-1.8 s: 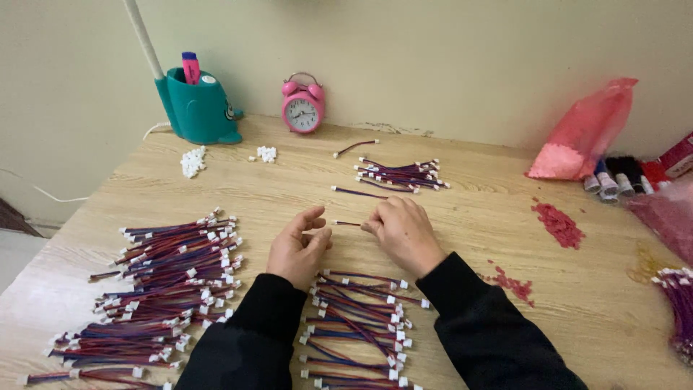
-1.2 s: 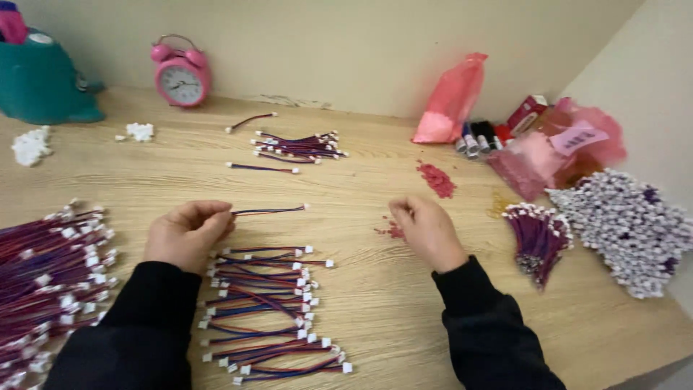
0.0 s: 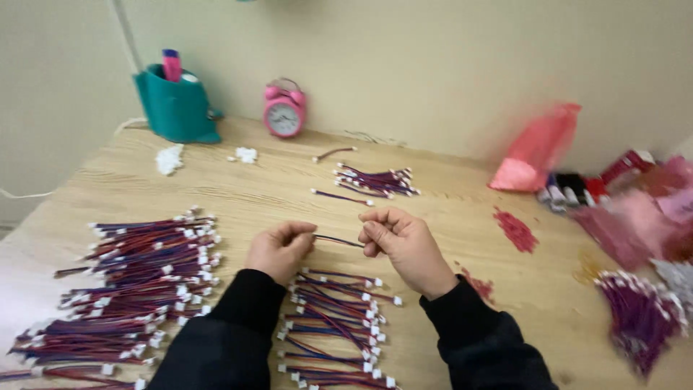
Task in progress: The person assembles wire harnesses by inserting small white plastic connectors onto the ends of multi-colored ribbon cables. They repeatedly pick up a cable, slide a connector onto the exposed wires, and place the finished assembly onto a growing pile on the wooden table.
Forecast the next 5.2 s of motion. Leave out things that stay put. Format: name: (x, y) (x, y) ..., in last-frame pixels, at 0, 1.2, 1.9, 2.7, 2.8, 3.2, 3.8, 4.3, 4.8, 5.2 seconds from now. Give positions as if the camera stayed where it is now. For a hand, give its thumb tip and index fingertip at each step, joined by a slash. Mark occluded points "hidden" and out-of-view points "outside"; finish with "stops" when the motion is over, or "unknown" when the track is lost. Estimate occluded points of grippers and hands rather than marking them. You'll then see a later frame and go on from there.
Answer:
red and blue cable with white connectors: (338, 239) (320, 232) (319, 234) (319, 234) (320, 234) (319, 236) (319, 236) (318, 234) stops
left hand: (311, 239)/(316, 230) (315, 230)/(314, 225) (317, 233)/(313, 217) (317, 233)/(312, 215) (316, 232)/(311, 216) (318, 233)/(312, 215) (313, 234)/(311, 216) stops
right hand: (366, 224)/(362, 221) (327, 237)/(327, 225) (322, 235)/(319, 226) (322, 235)/(320, 228) (324, 235)/(323, 229) (323, 234)/(323, 232) (321, 239)/(323, 231) (321, 234)/(322, 229) (319, 230)/(321, 227) (320, 226)/(319, 224)

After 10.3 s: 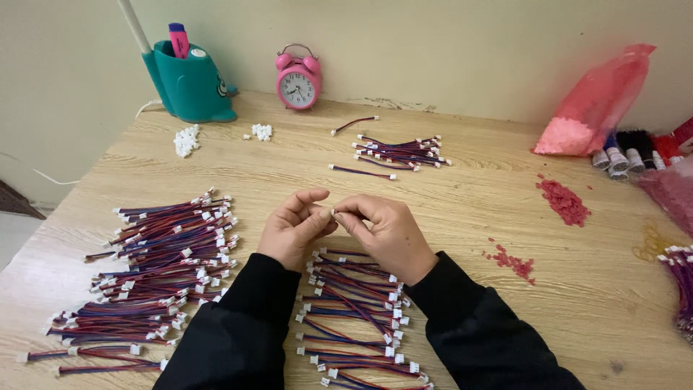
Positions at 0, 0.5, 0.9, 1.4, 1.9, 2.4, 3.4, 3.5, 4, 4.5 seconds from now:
red and blue cable with white connectors: (334, 214) (335, 220) (336, 219) (335, 217) (336, 219) (355, 218) hidden hidden hidden hidden
red and blue cable with white connectors: (362, 172) (362, 172) (362, 172) (362, 172) (362, 172) (362, 172) (361, 214) (364, 218) (379, 219) (371, 228)
left hand: (329, 212)/(326, 195) (332, 215)/(329, 196) (333, 215)/(331, 199) (328, 213)/(323, 194) (334, 215)/(331, 195) (330, 215)/(325, 191) (327, 209)/(326, 194) (330, 211)/(333, 200) (340, 220)/(338, 222) (334, 217)/(331, 216)
right hand: (340, 211)/(331, 210) (340, 219)/(333, 213) (337, 217)/(332, 214) (344, 215)/(333, 211) (343, 218)/(333, 213) (354, 203)/(344, 199) (396, 222)/(404, 219) (399, 228)/(405, 226) (465, 212)/(464, 205) (486, 251)/(488, 249)

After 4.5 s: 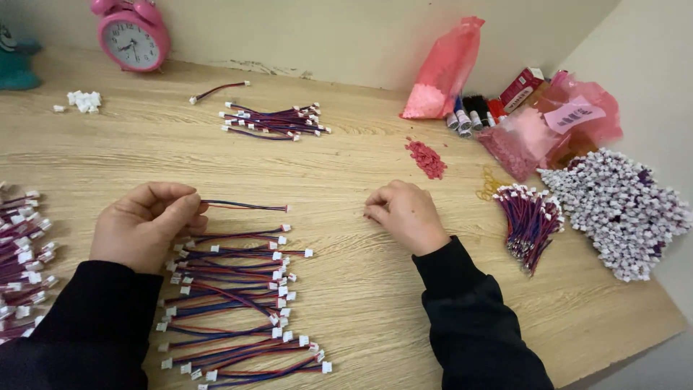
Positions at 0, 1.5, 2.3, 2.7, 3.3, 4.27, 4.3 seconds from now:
red and blue cable with white connectors: (240, 206) (208, 195) (194, 193) (185, 168) stops
left hand: (196, 199)/(192, 198) (195, 192)/(189, 182) (191, 189)/(190, 184) (143, 177)/(139, 172) (132, 173)/(126, 169) (138, 173)/(134, 169) (138, 173)/(134, 169)
right hand: (366, 212)/(368, 209) (221, 169)/(220, 171) (196, 197)/(199, 185) (207, 213)/(201, 205) (191, 252)/(198, 245) (182, 270)/(185, 260) (182, 271)/(184, 261)

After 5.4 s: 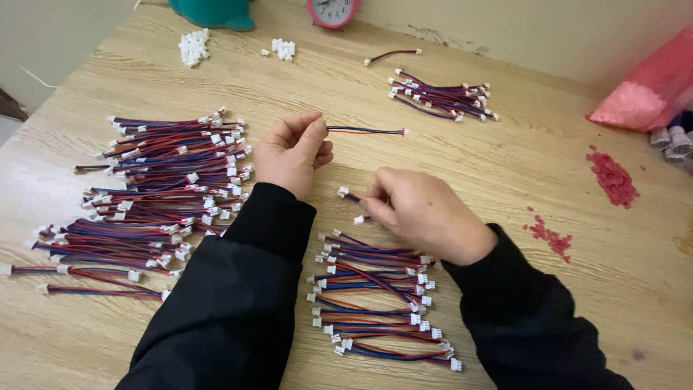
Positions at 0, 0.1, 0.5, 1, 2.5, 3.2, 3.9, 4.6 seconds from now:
red and blue cable with white connectors: (363, 130) (364, 130) (364, 130) (364, 131) (374, 149) (379, 155) (374, 158) (394, 178)
long red and blue cable with white connectors: (392, 221) (392, 222) (425, 232) stops
left hand: (321, 123)/(318, 117) (322, 123)/(319, 117) (323, 122)/(319, 118) (323, 123)/(319, 117) (363, 148)/(361, 134) (373, 154)/(369, 132) (366, 152)/(361, 131) (360, 162)/(365, 149)
right hand: (367, 203)/(377, 203) (368, 208)/(377, 206) (354, 230)/(361, 230) (351, 233)/(363, 236) (383, 154)/(381, 143) (383, 159)/(385, 149) (390, 157)/(382, 152) (439, 127)/(434, 120)

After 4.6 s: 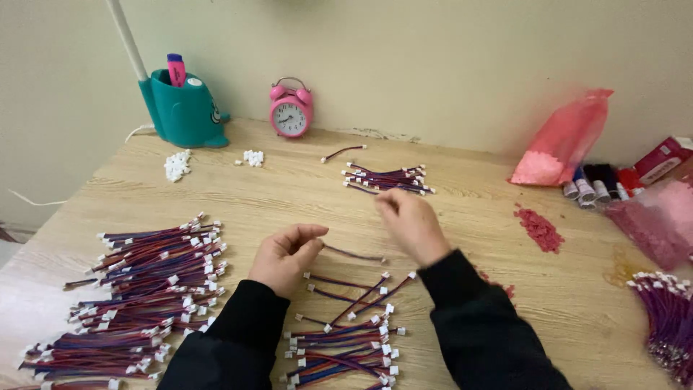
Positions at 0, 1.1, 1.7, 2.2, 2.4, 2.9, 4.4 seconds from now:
red and blue cable with white connectors: (351, 255) (359, 239) (357, 240) (357, 243) (351, 241) (313, 228) (314, 232)
left hand: (320, 245)/(323, 233) (328, 242)/(329, 235) (315, 237)/(320, 232) (321, 238)/(321, 231) (317, 234)/(317, 229) (309, 226)/(303, 220) (311, 228)/(308, 218)
right hand: (379, 209)/(375, 203) (397, 220)/(400, 220) (478, 263)/(479, 263) (469, 252)/(474, 257) (426, 231)/(429, 226) (318, 237)/(311, 226) (316, 238)/(315, 231)

